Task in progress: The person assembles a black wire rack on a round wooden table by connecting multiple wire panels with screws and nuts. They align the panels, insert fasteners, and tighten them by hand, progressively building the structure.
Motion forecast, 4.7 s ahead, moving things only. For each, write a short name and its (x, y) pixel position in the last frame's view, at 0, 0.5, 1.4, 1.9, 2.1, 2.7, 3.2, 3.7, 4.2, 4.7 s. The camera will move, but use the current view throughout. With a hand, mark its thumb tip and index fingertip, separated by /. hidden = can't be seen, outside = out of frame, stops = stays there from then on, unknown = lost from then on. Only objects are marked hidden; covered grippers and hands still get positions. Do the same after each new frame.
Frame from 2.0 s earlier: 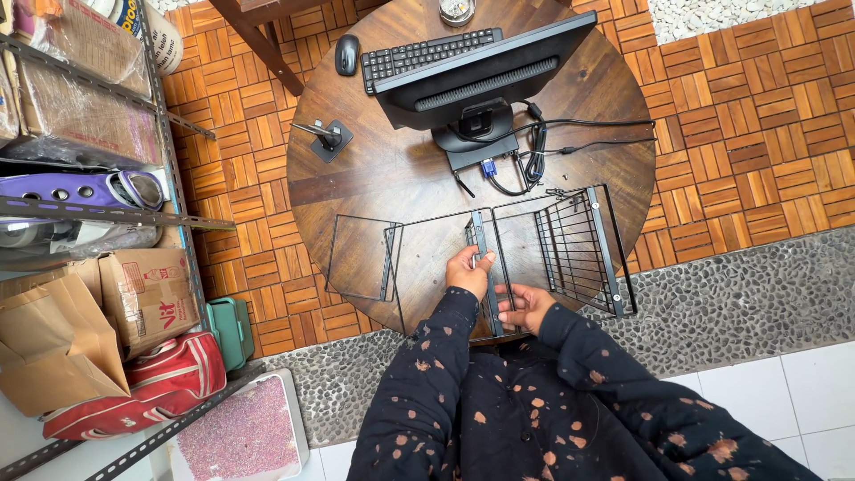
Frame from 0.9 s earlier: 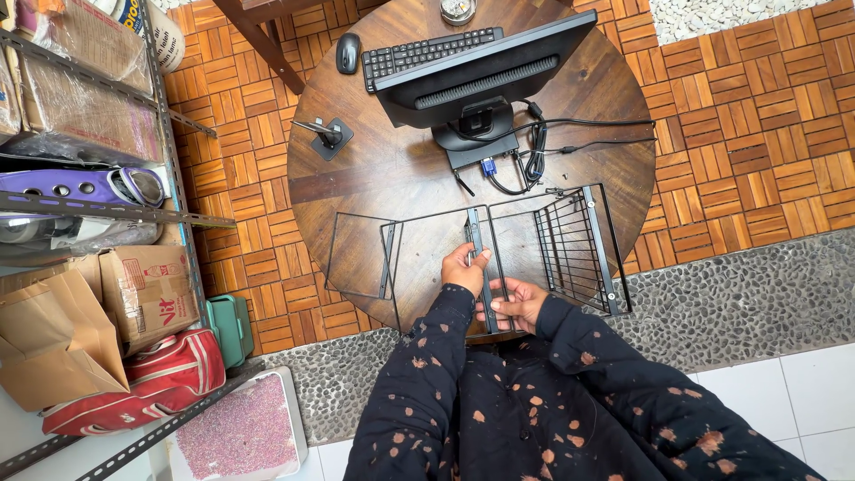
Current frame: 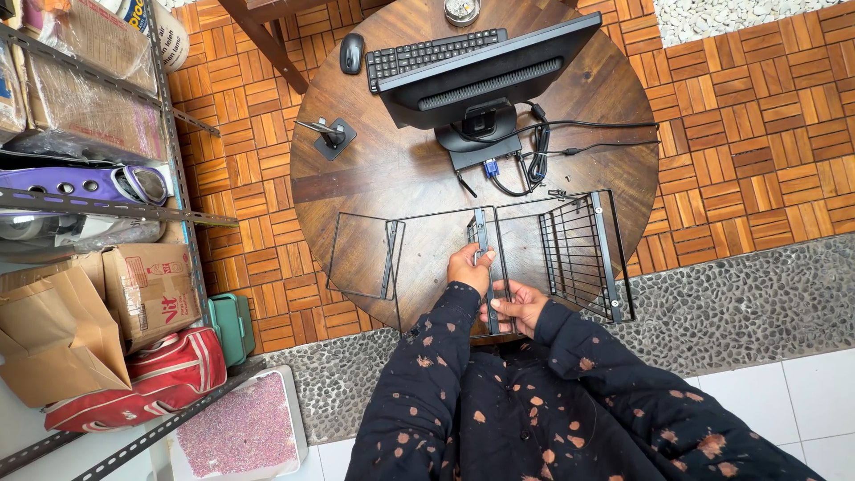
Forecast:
black wire shelf panel: (482, 265) (484, 264) (484, 263) (484, 264) (486, 263) (487, 261) (483, 250) stops
right hand: (496, 302)/(491, 289) (497, 294)/(490, 288) (511, 269)/(490, 284) stops

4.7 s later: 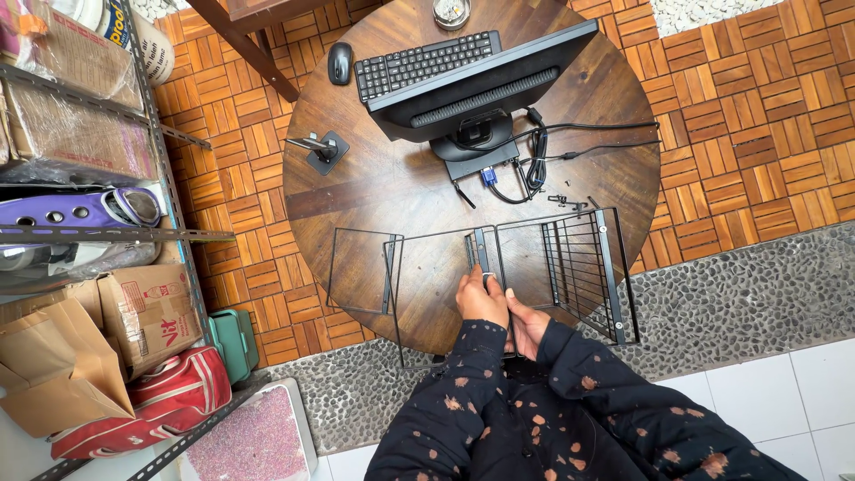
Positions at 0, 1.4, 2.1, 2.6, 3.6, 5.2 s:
partly assembled black wire rack: (577, 274) (566, 275) (558, 273) (555, 274) (544, 266) hidden
black wire shelf panel: (480, 263) (477, 274) (471, 284) (470, 286) (455, 275) hidden
black rectangular wire frame: (440, 295) (446, 291) (452, 291) (373, 282) (388, 273) (388, 257)
left hand: (489, 278)/(476, 264) (482, 272)/(474, 260) (470, 277)/(470, 264) (421, 289)/(417, 279) (420, 279)/(418, 273) (533, 193)/(539, 177)
right hand: (510, 291)/(483, 304) (507, 288)/(485, 306) (506, 287)/(481, 307) (512, 298)/(483, 316) (499, 300)/(467, 314) unknown

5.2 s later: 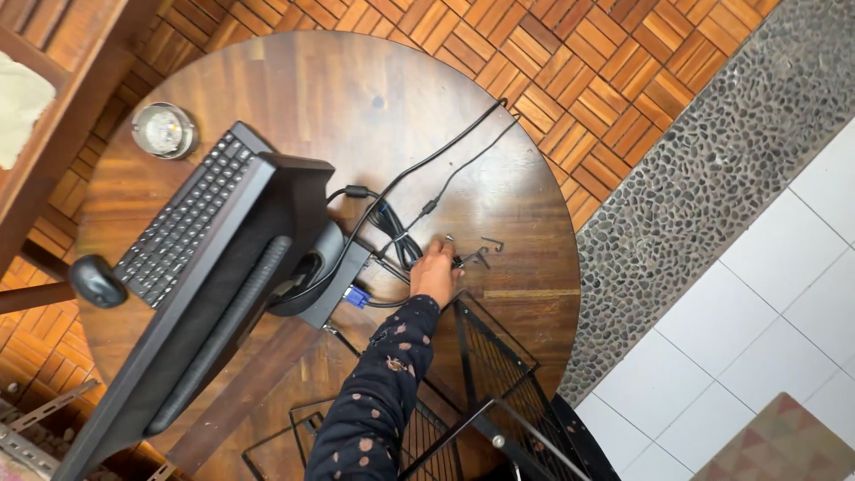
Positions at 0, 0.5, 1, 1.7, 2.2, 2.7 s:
partly assembled black wire rack: hidden hidden (498, 402) (545, 434) (550, 435) (549, 455)
black wire shelf panel: hidden hidden (418, 457) outside outside outside
small black hex key and hook: (470, 258) (474, 256) (460, 260) outside outside (398, 446)
left hand: (457, 273)/(452, 246) (466, 267)/(461, 249) (465, 265)/(458, 258) outside outside (411, 453)/(406, 445)

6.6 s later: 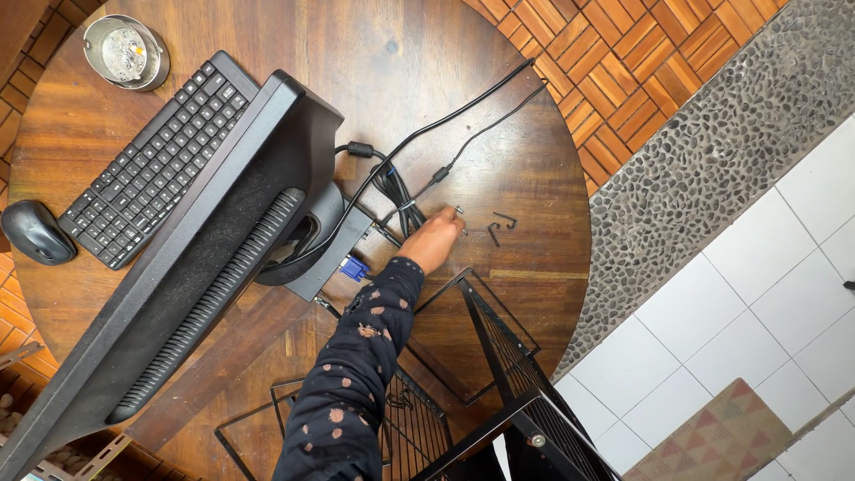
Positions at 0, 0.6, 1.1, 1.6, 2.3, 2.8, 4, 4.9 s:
partly assembled black wire rack: hidden hidden (561, 403) (563, 445) (562, 458) (566, 460) (563, 457) (548, 449)
black wire shelf panel: hidden hidden (428, 436) (449, 471) (454, 469) (453, 474) (456, 473) (448, 462)
small silver screws: (461, 230) (454, 235) (339, 350) (362, 415) (348, 404) stops
left hand: (445, 237)/(463, 227) (446, 246)/(456, 236) (346, 341)/(345, 327) (373, 398)/(367, 392) (349, 409)/(348, 402) (385, 431)/(386, 423) (387, 465)/(392, 458) (310, 435)/(303, 422)

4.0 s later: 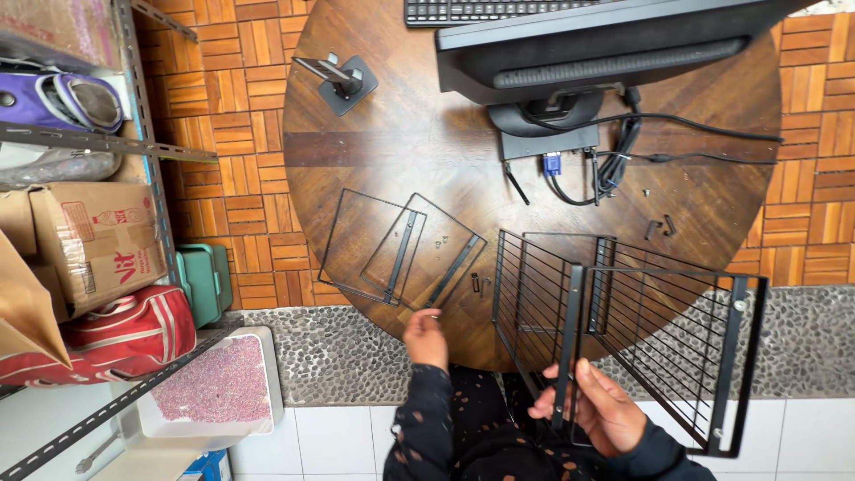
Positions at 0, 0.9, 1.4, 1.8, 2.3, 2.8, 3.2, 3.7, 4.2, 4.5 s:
partly assembled black wire rack: (657, 334) (651, 322) (656, 345) (662, 341) (670, 336) (673, 342) (677, 348) (677, 348) stops
black rectangular wire frame: (422, 257) (418, 254) (415, 349) (472, 342) (486, 340) (485, 333) stops
left hand: (430, 312)/(438, 309) (370, 257)/(372, 245) (355, 365)/(349, 354) (405, 364)/(397, 353) (421, 364)/(412, 348) (421, 354)/(413, 340) (421, 355)/(412, 341) (418, 352)/(409, 337) (423, 357)/(415, 343) (425, 358)/(416, 344)
right hand: (585, 364)/(548, 373) (585, 356)/(548, 362) (575, 353)/(538, 357) (575, 346)/(540, 355) (577, 336)/(538, 346) (583, 339)/(538, 349) (565, 346)/(534, 353) (583, 337)/(530, 349) (584, 328)/(537, 350) (584, 328)/(539, 350)

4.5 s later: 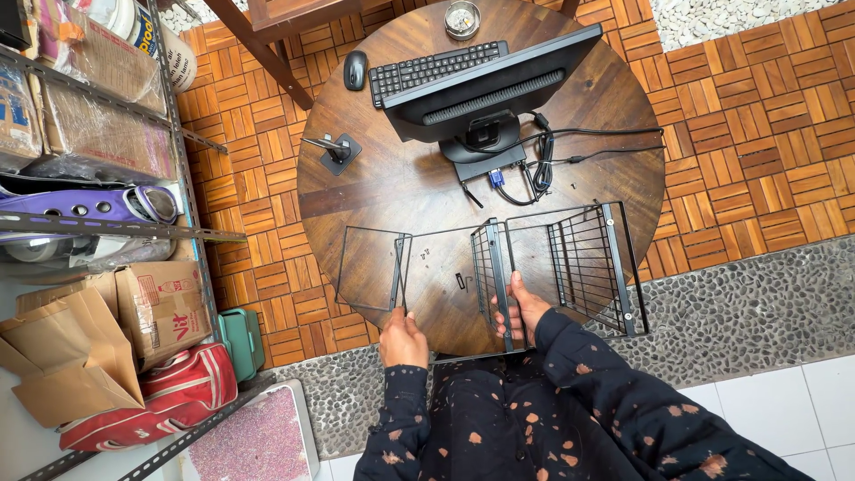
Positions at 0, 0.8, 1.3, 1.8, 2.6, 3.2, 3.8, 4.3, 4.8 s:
left hand: (408, 315)/(402, 310) (413, 315)/(406, 312) (416, 311)/(412, 314) (411, 307)/(418, 312) (490, 322)/(502, 336) (495, 333)/(504, 338) (494, 335)/(504, 335) (499, 333)/(504, 337) (526, 372)/(498, 341)
right hand: (519, 272)/(496, 302) (500, 291)/(495, 303) (499, 292)/(492, 303) (500, 294)/(491, 304) stops

